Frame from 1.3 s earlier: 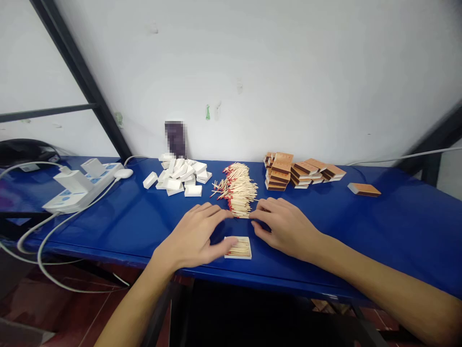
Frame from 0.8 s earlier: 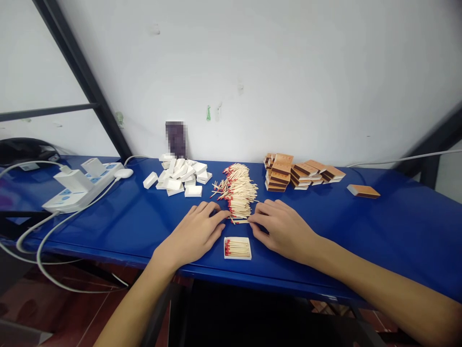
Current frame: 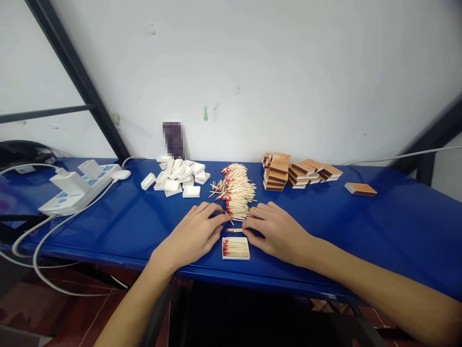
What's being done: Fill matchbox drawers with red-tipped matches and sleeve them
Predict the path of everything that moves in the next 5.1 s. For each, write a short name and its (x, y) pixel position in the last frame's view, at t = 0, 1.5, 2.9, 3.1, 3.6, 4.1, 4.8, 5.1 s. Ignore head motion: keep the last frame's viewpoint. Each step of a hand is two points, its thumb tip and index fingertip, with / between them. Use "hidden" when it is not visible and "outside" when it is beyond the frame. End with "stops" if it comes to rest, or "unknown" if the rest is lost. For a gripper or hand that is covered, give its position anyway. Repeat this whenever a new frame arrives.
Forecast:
left hand: (221, 227)/(233, 220) (222, 223)/(226, 221) (224, 225)/(229, 226) (220, 223)/(221, 222) (222, 225)/(222, 229) (224, 229)/(231, 231) (224, 233)/(227, 233) (225, 231)/(227, 234)

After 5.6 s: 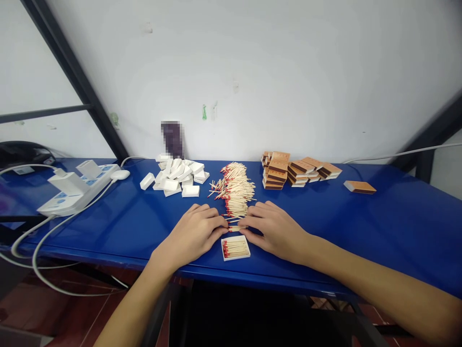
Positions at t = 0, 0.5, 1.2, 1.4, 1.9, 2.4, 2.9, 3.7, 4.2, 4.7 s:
left hand: (227, 228)/(227, 230) (227, 228)/(228, 230) (220, 221)/(223, 221) (219, 221)/(223, 219) (221, 222)/(227, 220) (221, 223)/(228, 220) (220, 223)/(231, 220) (220, 223)/(231, 221) (219, 222)/(232, 218) (218, 222)/(233, 217)
right hand: (242, 228)/(241, 231) (242, 228)/(242, 232) (243, 230)/(240, 234) (241, 231)/(240, 233) (245, 221)/(240, 222) (245, 219)/(243, 222) (244, 216)/(242, 219) (244, 219)/(243, 223) (244, 219)/(239, 218) (244, 219)/(241, 223)

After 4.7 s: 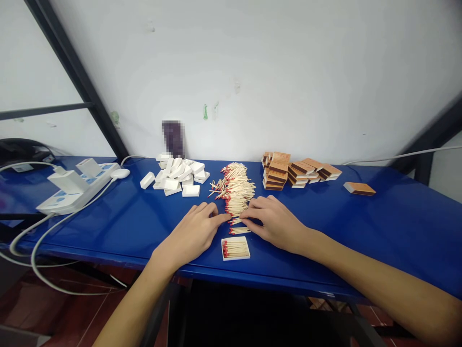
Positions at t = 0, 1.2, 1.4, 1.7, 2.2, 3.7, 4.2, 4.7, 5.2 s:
left hand: (218, 222)/(233, 217) (219, 222)/(233, 218) (219, 222)/(232, 218) (219, 222)/(233, 217) (220, 223)/(228, 223) (221, 224)/(227, 226) (221, 225)/(229, 228) (223, 224)/(230, 226) (243, 274)/(232, 236)
right hand: (244, 219)/(241, 223) (244, 220)/(242, 222) (244, 219)/(243, 223) (244, 219)/(241, 221) (245, 220)/(242, 222) (245, 228)/(242, 228) (248, 230)/(240, 229) stops

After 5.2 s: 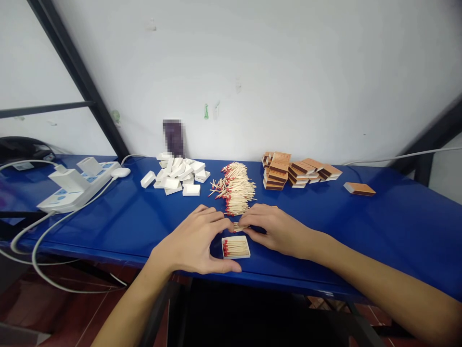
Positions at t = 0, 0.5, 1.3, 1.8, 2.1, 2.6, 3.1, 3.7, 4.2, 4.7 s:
left hand: (243, 272)/(233, 235) (237, 264)/(226, 239) (237, 260)/(231, 239) (239, 259)/(231, 237) (238, 260)/(230, 239) (237, 258)/(229, 238) (238, 257)/(226, 236) (242, 263)/(228, 239) (242, 265)/(227, 239) (240, 260)/(228, 239)
right hand: (245, 229)/(240, 232) (244, 228)/(238, 230) (244, 227)/(236, 231) (243, 227)/(235, 231) (244, 227)/(234, 232) (244, 226)/(236, 232) (246, 221)/(238, 225) (240, 244)/(235, 251) (240, 247)/(233, 251) (242, 244)/(234, 248)

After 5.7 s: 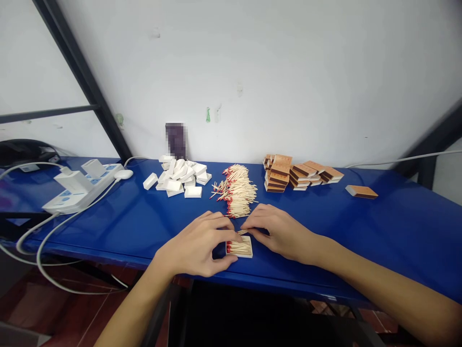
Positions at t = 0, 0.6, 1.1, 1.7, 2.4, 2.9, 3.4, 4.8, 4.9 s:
white matchbox drawer with matches: (239, 247) (238, 245) (237, 242) (239, 242) (238, 235) (238, 238) (241, 238) (239, 242) (241, 243)
left hand: (236, 258)/(242, 247) (232, 256)/(231, 243) (231, 253)/(224, 241) (235, 254)/(232, 242) (236, 248)/(239, 222) (239, 251)/(239, 228) (239, 250)/(236, 236) (232, 252)/(248, 234) (234, 252)/(249, 244)
right hand: (250, 229)/(242, 233) (254, 234)/(253, 238) (256, 226)/(254, 230) (249, 232)/(240, 235) (251, 231)/(254, 236) (246, 237)/(249, 240) (248, 232)/(252, 241) (267, 254)/(256, 239) (267, 253)/(260, 241)

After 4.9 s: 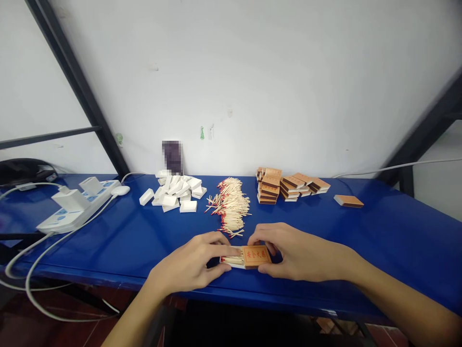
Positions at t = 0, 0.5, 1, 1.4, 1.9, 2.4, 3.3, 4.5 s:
white matchbox drawer with matches: (233, 258) (246, 262) (302, 226) (349, 197) hidden hidden (349, 199) (349, 199)
brown matchbox sleeve: (256, 255) (248, 261) (307, 226) (355, 196) stops
empty white matchbox drawer: (188, 206) (188, 206) (188, 206) (188, 206) (188, 206) (187, 206) (213, 252) (238, 252)
brown matchbox sleeve: (318, 184) (318, 184) (318, 184) (318, 184) (316, 182) (288, 191) hidden (273, 219)
left hand: (228, 268)/(243, 259) (241, 277)/(244, 258) (235, 265)/(241, 252) (233, 258)/(238, 247) (202, 228)/(205, 217) (194, 226)/(201, 214) (219, 255)/(224, 255) (230, 246)/(230, 232)
right hand: (261, 268)/(253, 256) (255, 277)/(248, 262) (310, 231)/(298, 220) (351, 197)/(344, 195) (316, 187)/(316, 178) (302, 191)/(301, 182) (242, 240)/(238, 237) (247, 233)/(248, 239)

